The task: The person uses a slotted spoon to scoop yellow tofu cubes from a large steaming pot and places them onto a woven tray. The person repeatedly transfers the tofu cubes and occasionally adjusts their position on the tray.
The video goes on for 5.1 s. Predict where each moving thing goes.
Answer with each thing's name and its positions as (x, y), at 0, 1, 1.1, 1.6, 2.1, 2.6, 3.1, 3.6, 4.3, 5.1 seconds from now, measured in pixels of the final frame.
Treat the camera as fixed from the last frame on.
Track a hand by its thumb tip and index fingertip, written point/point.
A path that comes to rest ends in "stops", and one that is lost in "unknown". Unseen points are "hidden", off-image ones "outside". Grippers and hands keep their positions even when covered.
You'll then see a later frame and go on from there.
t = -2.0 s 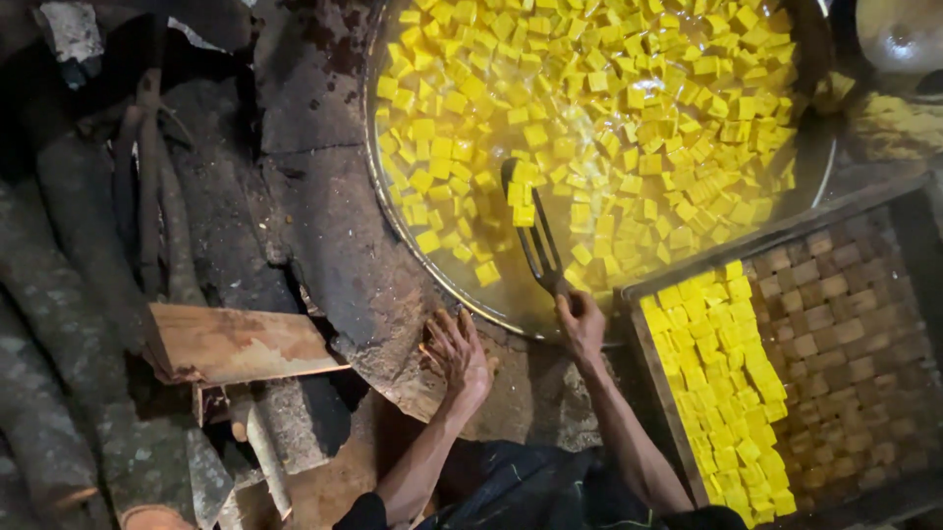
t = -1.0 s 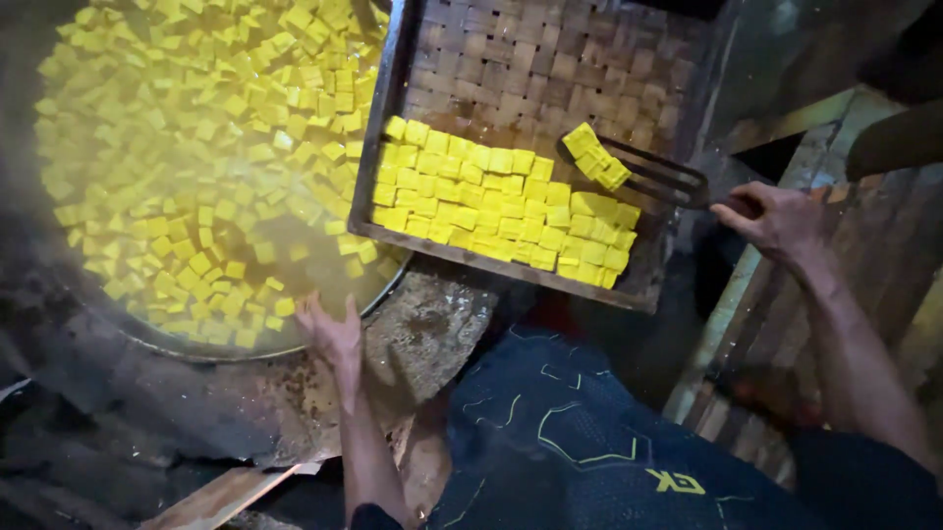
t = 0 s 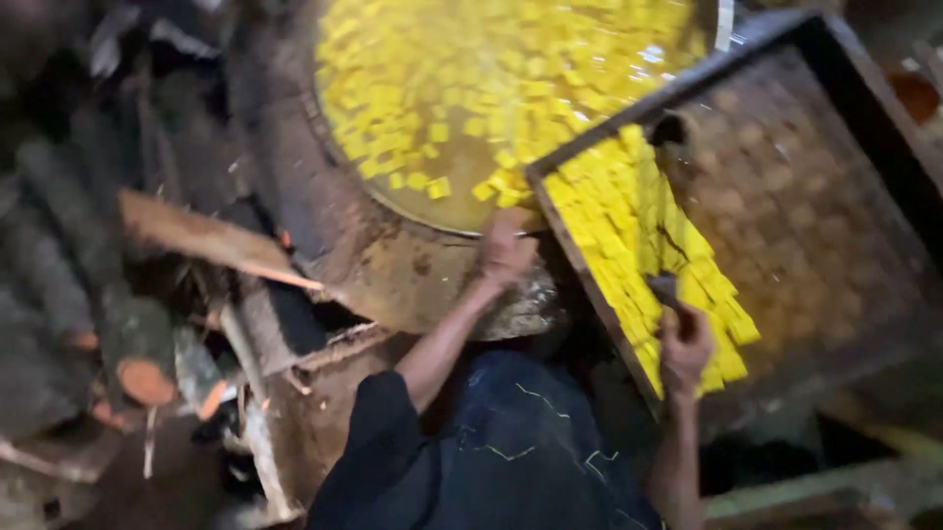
black slotted spoon: (665, 221) (473, 125) (498, 123) (817, 397) (812, 473) outside outside outside (833, 482) (438, 187)
single yellow tofu cube: hidden (459, 70) (484, 64) (851, 332) hidden hidden hidden hidden hidden hidden
left hand: (532, 240)/(525, 215) (413, 318)/(383, 298) (405, 305)/(377, 284) (583, 233)/(582, 199) (768, 395)/(801, 393) (743, 366)/(764, 347) (758, 415)/(791, 402) (753, 336)/(764, 318) (682, 327)/(692, 308) (388, 300)/(350, 273)
right hand: (666, 312)/(672, 307) (502, 198)/(503, 208) (531, 203)/(533, 210) (782, 473)/(793, 480) outside outside outside outside outside (494, 260)/(499, 259)

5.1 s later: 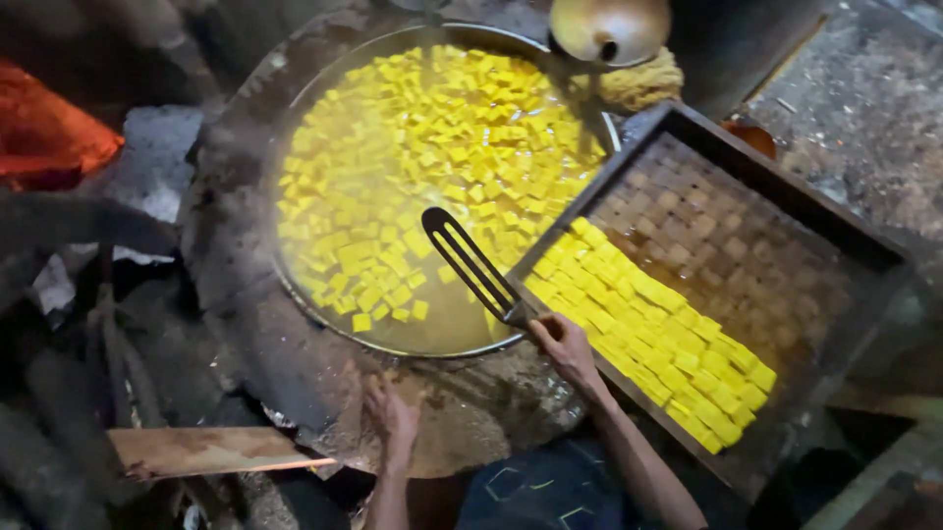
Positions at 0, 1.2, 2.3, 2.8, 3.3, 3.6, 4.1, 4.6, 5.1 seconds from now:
black slotted spoon: (474, 271) (439, 229) (401, 235) (539, 232) (667, 263) (661, 258) (669, 257) (713, 222) (450, 293)
bunch of yellow tofu cubes: hidden (421, 202) (383, 209) (525, 208) (654, 237) (625, 235) (625, 233) (600, 212) (566, 213)
left hand: (421, 393)/(381, 371) (436, 341)/(398, 315) (422, 373)/(384, 347) (413, 374)/(379, 346) (531, 245)/(522, 218) (579, 226)/(582, 200) (607, 227)/(619, 207) (609, 266)/(609, 243) (390, 361)/(347, 331)
right hand: (535, 326)/(537, 327) (459, 262)/(469, 262) (426, 267)/(430, 271) (573, 287)/(577, 285) (699, 315)/(713, 315) (685, 310)/(703, 308) (694, 321)/(707, 312) (710, 309)/(721, 307) (488, 324)/(502, 320)

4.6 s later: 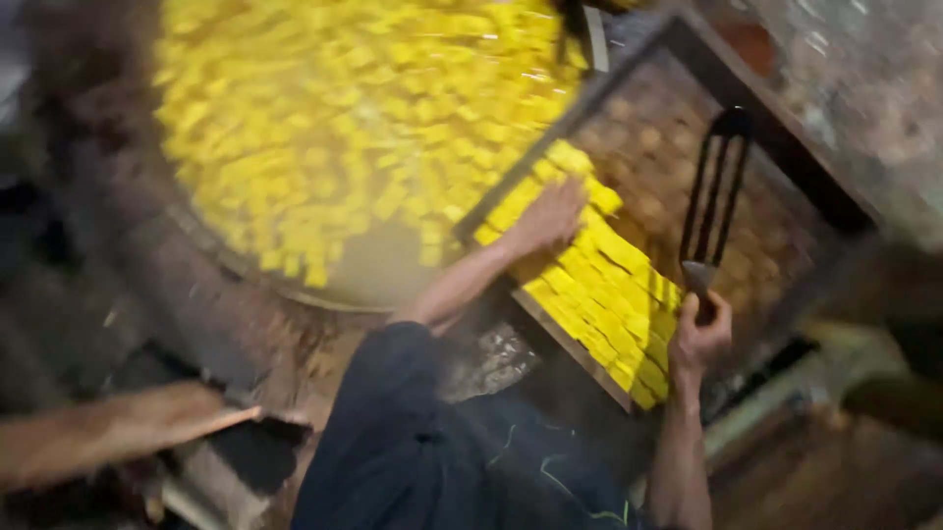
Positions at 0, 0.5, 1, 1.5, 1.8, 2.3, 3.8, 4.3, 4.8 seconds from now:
black slotted spoon: (713, 202) (402, 263) (377, 225) (337, 212) (334, 182) (353, 194) (645, 266) (691, 282) (679, 240)
bunch of yellow tofu cubes: (582, 174) (543, 177) (543, 177) (543, 177) (543, 177) (543, 177) hidden hidden hidden
bunch of yellow tofu cubes: hidden hidden hidden (322, 198) (312, 155) (339, 173) (639, 250) (626, 262) hidden
left hand: (585, 235)/(587, 205) (334, 347)/(278, 315) (334, 350)/(279, 317) (337, 349)/(283, 317) (338, 350)/(285, 316) (342, 346)/(288, 314) (439, 262)/(424, 229) (591, 244)/(604, 218) (489, 281)/(502, 252)
right hand: (694, 304)/(704, 301) (446, 303)/(462, 294) (390, 257)/(403, 247) (376, 247)/(388, 253) (365, 217)/(380, 217) (390, 244)/(398, 243) (678, 333)/(696, 330) (703, 357)/(720, 350) (679, 330)/(695, 322)

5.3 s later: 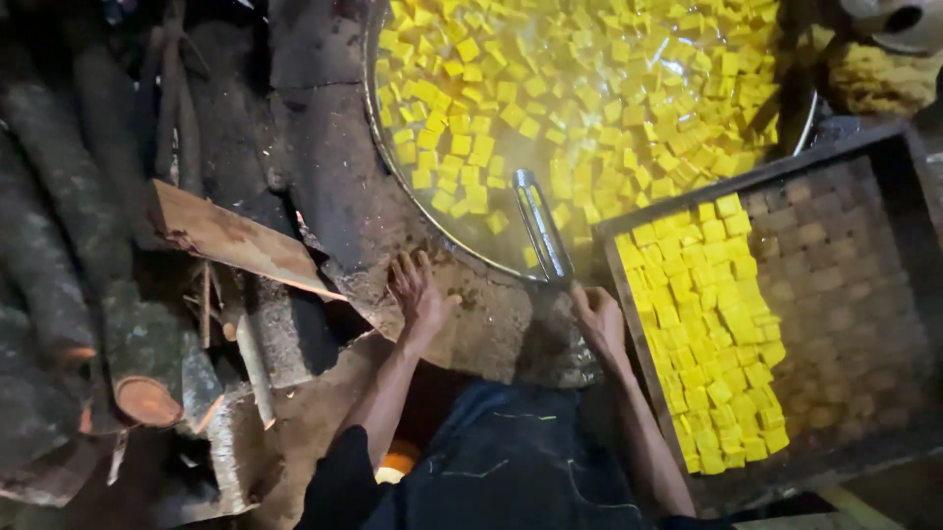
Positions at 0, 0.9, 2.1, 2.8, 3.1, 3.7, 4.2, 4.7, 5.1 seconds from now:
black slotted spoon: (542, 233) (513, 159) (500, 201) (647, 219) (785, 386) (856, 507) outside outside outside
bunch of yellow tofu cubes: hidden hidden (493, 172) (655, 190) (798, 364) (788, 433) (771, 422) (773, 429) (777, 429)
left hand: (460, 301)/(420, 254) (460, 307)/(421, 259) (462, 311)/(423, 264) (443, 296)/(410, 239) (486, 273)/(462, 239) (755, 391)/(778, 371) (773, 425)/(781, 418) (766, 407)/(782, 402) (772, 442)/(801, 439)
right hand: (576, 289)/(581, 297) (528, 202)/(525, 220) (521, 235)/(526, 246) (649, 303)/(648, 302) (794, 475)/(801, 475) outside outside outside outside

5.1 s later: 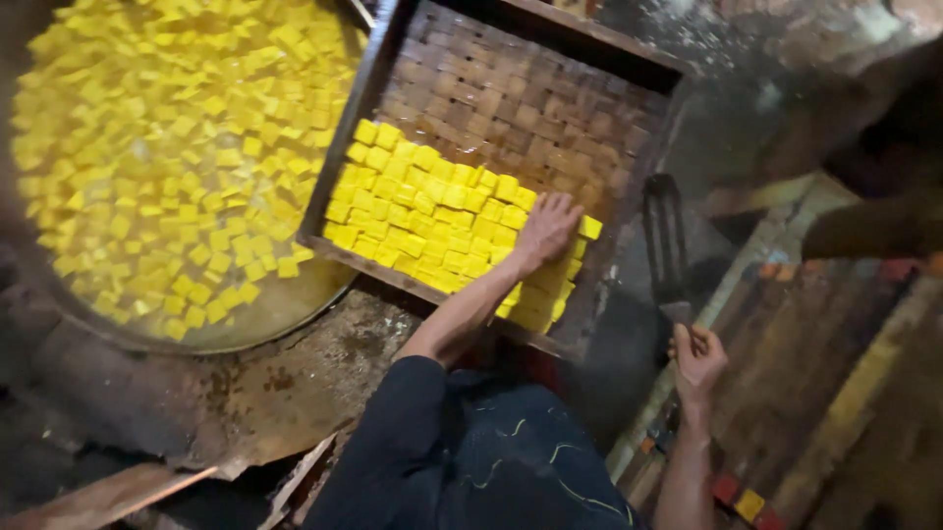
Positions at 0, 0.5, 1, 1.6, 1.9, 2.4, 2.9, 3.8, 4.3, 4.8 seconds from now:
black slotted spoon: (667, 250) (469, 207) (259, 259) (220, 216) (192, 209) (234, 246) (124, 195) (454, 123) (457, 137) (514, 135)
bunch of yellow tofu cubes: hidden hidden hidden hidden (104, 195) (168, 236) (25, 175) (369, 105) (390, 118) (368, 118)
left hand: (567, 224)/(580, 203) (281, 319)/(242, 315) (284, 342)/(233, 335) (275, 345)/(225, 335) (273, 348)/(224, 337) (281, 347)/(232, 336) (280, 346)/(231, 334) (339, 145)/(328, 119) (396, 126)/(403, 96) (428, 125)/(423, 110)
right hand: (680, 327)/(685, 325) (512, 278)/(519, 273) (309, 281)/(329, 279) (253, 237)/(271, 233) (247, 241)/(259, 241) (278, 263)/(298, 261) (192, 227)/(206, 224) (488, 179)/(505, 172) (501, 183)/(514, 174) (539, 198)/(557, 194)

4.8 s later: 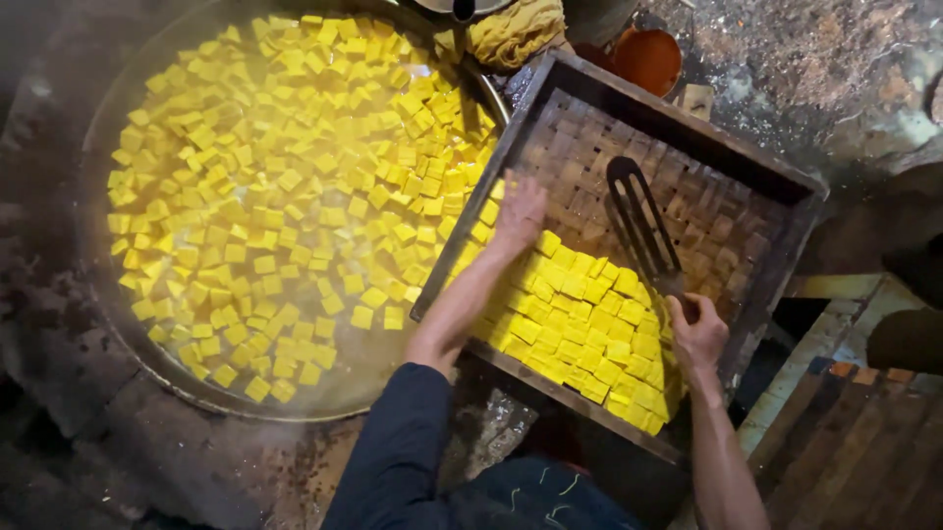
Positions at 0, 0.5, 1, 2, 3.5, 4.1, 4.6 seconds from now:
black slotted spoon: (645, 228) (491, 230) (378, 338) (276, 272) (650, 239) (670, 279) (417, 289)
bunch of yellow tofu cubes: (508, 206) (486, 209) (462, 212) (462, 212) hidden hidden hidden
bunch of yellow tofu cubes: hidden hidden hidden (248, 258) (560, 212) (571, 222) hidden
left hand: (548, 207)/(542, 191) (384, 332)/(360, 316) (342, 443)/(277, 425) (341, 449)/(273, 430) (548, 206)/(560, 190) (520, 262)/(533, 233) (315, 406)/(260, 398)
right hand: (672, 297)/(689, 293) (533, 307)/(538, 301) (420, 361)/(436, 350) (322, 317)/(335, 310) (702, 301)/(725, 293) (712, 340)/(733, 338) (483, 336)/(493, 332)

